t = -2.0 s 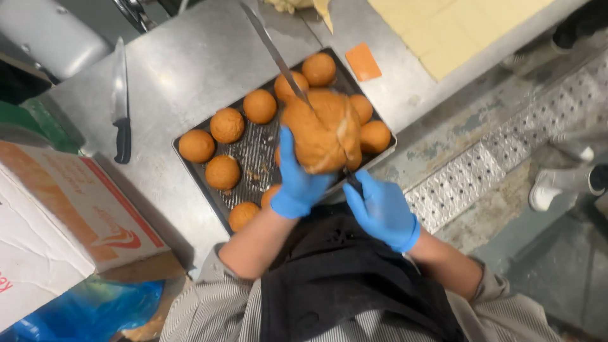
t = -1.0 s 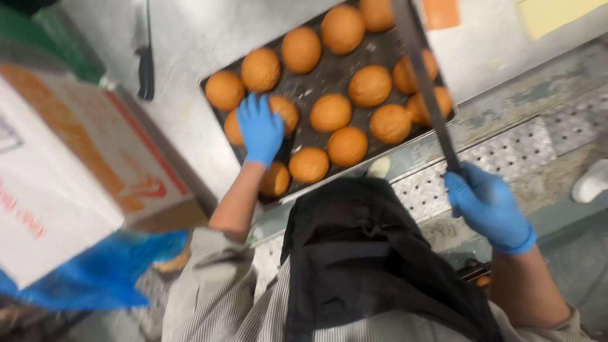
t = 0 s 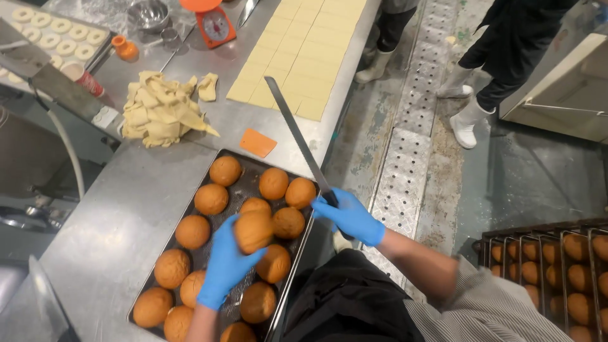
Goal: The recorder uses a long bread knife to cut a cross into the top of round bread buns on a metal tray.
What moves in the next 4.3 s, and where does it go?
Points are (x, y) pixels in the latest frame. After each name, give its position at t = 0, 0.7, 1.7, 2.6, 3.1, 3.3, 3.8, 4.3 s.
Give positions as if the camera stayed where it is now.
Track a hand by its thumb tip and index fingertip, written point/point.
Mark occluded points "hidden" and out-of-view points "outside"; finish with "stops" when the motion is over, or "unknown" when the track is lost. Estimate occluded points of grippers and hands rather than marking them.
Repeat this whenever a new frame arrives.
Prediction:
long serrated bread knife: (304, 152) (279, 149) (226, 184) (217, 216) (232, 199) (231, 198) (232, 195) (223, 208)
round golden bun: (254, 231) (219, 202) (236, 219) (210, 238) (201, 241) (208, 239) (228, 235) (214, 252)
left hand: (263, 248)/(235, 215) (181, 233)/(214, 174) (205, 230)/(229, 184) (153, 254)/(204, 195) (166, 255)/(196, 194) (181, 252)/(204, 195) (201, 243)/(221, 198) (172, 262)/(212, 202)
right hand: (316, 204)/(315, 202) (304, 208)/(293, 204) (291, 241)/(292, 233) (300, 246)/(304, 239) (303, 247)/(307, 242) (301, 245)/(308, 240) (299, 244)/(304, 237) (301, 251)/(305, 243)

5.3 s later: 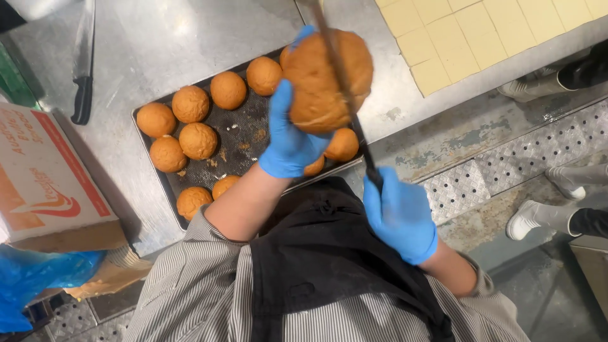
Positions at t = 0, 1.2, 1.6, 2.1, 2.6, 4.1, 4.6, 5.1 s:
long serrated bread knife: (344, 87) (302, 109) (372, 92) (437, 82) (441, 76) (337, 74) (355, 91) (347, 85)
round golden bun: (328, 80) (278, 106) (244, 125) (237, 121) stops
round golden bun: (284, 115) (284, 115) (284, 115) (304, 87) (389, 97) (345, 102) (325, 92) (336, 106)
left hand: (297, 93)/(332, 65) (275, 104)/(269, 89) (266, 133)/(251, 106) (308, 123)/(302, 84) (351, 125)/(369, 78) (315, 94)/(349, 79) (283, 75)/(333, 60) (298, 98)/(336, 70)
right hand: (368, 180)/(373, 177) (344, 166)/(351, 164) (387, 153)/(393, 159) (409, 148)/(413, 146) (398, 117)/(399, 114) (349, 165)/(357, 168) (369, 181)/(377, 181) (361, 172)/(370, 175)

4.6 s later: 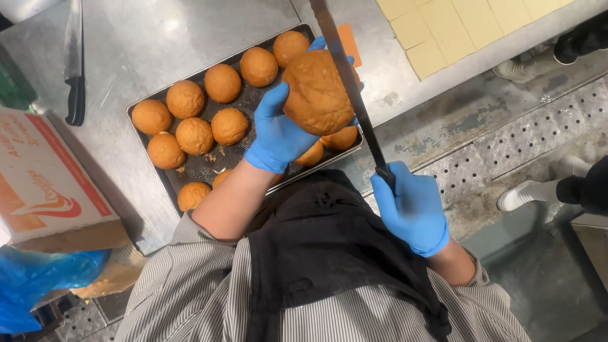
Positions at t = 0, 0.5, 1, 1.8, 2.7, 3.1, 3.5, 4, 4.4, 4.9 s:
long serrated bread knife: (351, 87) (343, 82) (325, 102) (346, 112) (336, 90) (339, 76) (315, 97) (390, 104) (415, 82) (420, 61)
round golden bun: (320, 92) (333, 106) (319, 97) (359, 104) (331, 73) (345, 89) (303, 86) (273, 109) (262, 114) (262, 114)
round golden bun: (332, 103) (332, 103) (332, 103) (332, 103) (332, 103) (332, 103) (332, 103) (332, 103) (332, 94) (352, 123)
left hand: (277, 76)/(327, 57) (293, 98)/(331, 67) (276, 90)/(310, 66) (301, 59)/(364, 58) (294, 74)/(332, 55) (299, 82)/(342, 66) (286, 92)/(274, 77) (289, 125)/(280, 96) (341, 109)/(330, 78) (339, 129)/(328, 89)
right hand: (370, 177)/(379, 176) (362, 169)/(371, 171) (352, 175)/(363, 169) (383, 185)/(392, 178) (361, 181)/(370, 176) (358, 177)/(366, 174) (353, 165)/(361, 161) (401, 160)/(406, 166) (410, 152)/(412, 156) (381, 116)/(386, 112)

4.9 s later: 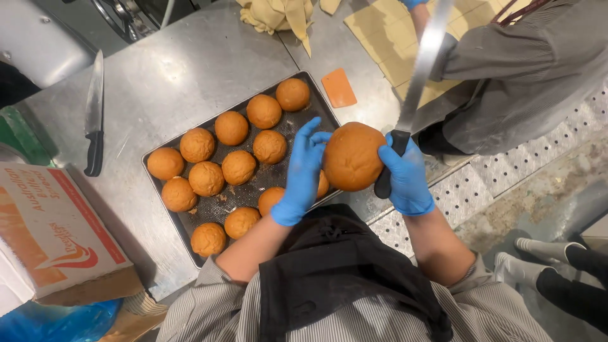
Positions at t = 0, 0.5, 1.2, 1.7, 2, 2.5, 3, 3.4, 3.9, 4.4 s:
long serrated bread knife: (414, 95) (335, 118) (333, 120) (321, 112) (315, 139) (337, 137) (338, 126) (321, 124) (347, 120) (335, 121)
round golden bun: (354, 157) (295, 149) (321, 141) (326, 146) (315, 157) (321, 153) (339, 157) (327, 152) (320, 143) (330, 140)
left hand: (342, 161)/(329, 124) (248, 139)/(305, 110) (286, 136)/(327, 115) (288, 148)/(328, 123) (260, 141)/(324, 123) (275, 147)/(326, 116) (298, 153)/(334, 131) (266, 145)/(329, 123) (268, 148)/(324, 102) (302, 162)/(336, 128)
right hand: (381, 147)/(386, 142) (363, 198)/(362, 190) (358, 212)/(365, 208) (357, 209)/(364, 207) (366, 220)/(373, 216) (367, 220)/(374, 212) (362, 217)/(370, 213) (370, 222)/(379, 216) (373, 220)/(373, 212) (364, 225)/(370, 222)

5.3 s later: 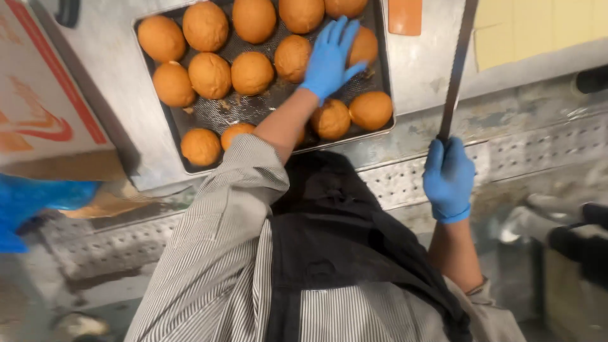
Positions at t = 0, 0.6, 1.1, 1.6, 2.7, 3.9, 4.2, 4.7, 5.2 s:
long serrated bread knife: (458, 71) (314, 41) (310, 39) (275, 82) (334, 74) (270, 52) (267, 51) (272, 97) (248, 76)
round golden bun: (200, 146) (200, 146) (220, 143) (245, 139) (297, 127) (255, 80) (242, 96) (217, 91) (214, 109)
round golden bun: (238, 138) (238, 138) (238, 138) (279, 136) (345, 72) stops
left hand: (359, 60)/(350, 30) (222, 114)/(193, 70) (251, 171)/(240, 126) (260, 154)/(239, 124) (299, 149)/(300, 87) (204, 52)/(288, 22) (202, 90)/(279, 39) (197, 104)/(267, 43) (190, 102)/(260, 51)
right hand: (433, 147)/(434, 154) (310, 95)/(309, 97) (299, 90)/(296, 89) (277, 131)/(289, 129) (300, 134)/(305, 132) (318, 178)/(326, 156) (314, 181)/(321, 162) (310, 187)/(319, 169) (296, 184)/(301, 169)

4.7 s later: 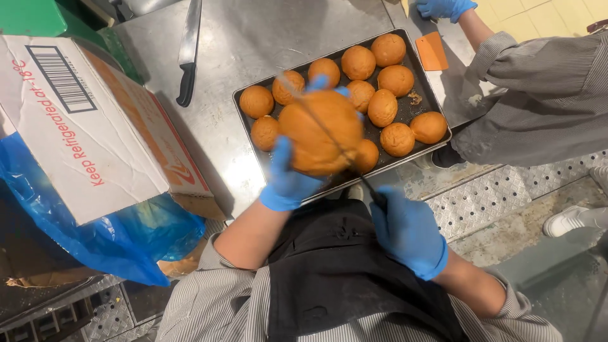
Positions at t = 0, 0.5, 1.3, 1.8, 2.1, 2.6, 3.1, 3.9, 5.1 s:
long serrated bread knife: (331, 138) (310, 124) (328, 116) (327, 104) (320, 112) (371, 149) (346, 116) (333, 105) (493, 117)
round golden bun: (320, 132) (321, 143) (325, 131) (339, 137) (324, 128) (300, 129) (336, 121) (347, 130) hidden
left hand: (290, 147)/(329, 98) (284, 147)/(323, 104) (280, 128)/(318, 93) (295, 131)/(330, 106) (282, 126)/(326, 103) (255, 116)/(305, 90) (301, 126)/(335, 103) (307, 124)/(340, 100) (380, 132)/(396, 95)
right hand: (373, 208)/(380, 191) (360, 208)/(363, 193) (376, 207)/(382, 192) (370, 196)/(375, 189) (365, 203)/(369, 192) (390, 214)/(388, 200) (372, 202)/(375, 187) (367, 201)/(371, 190) (462, 177)/(466, 182)

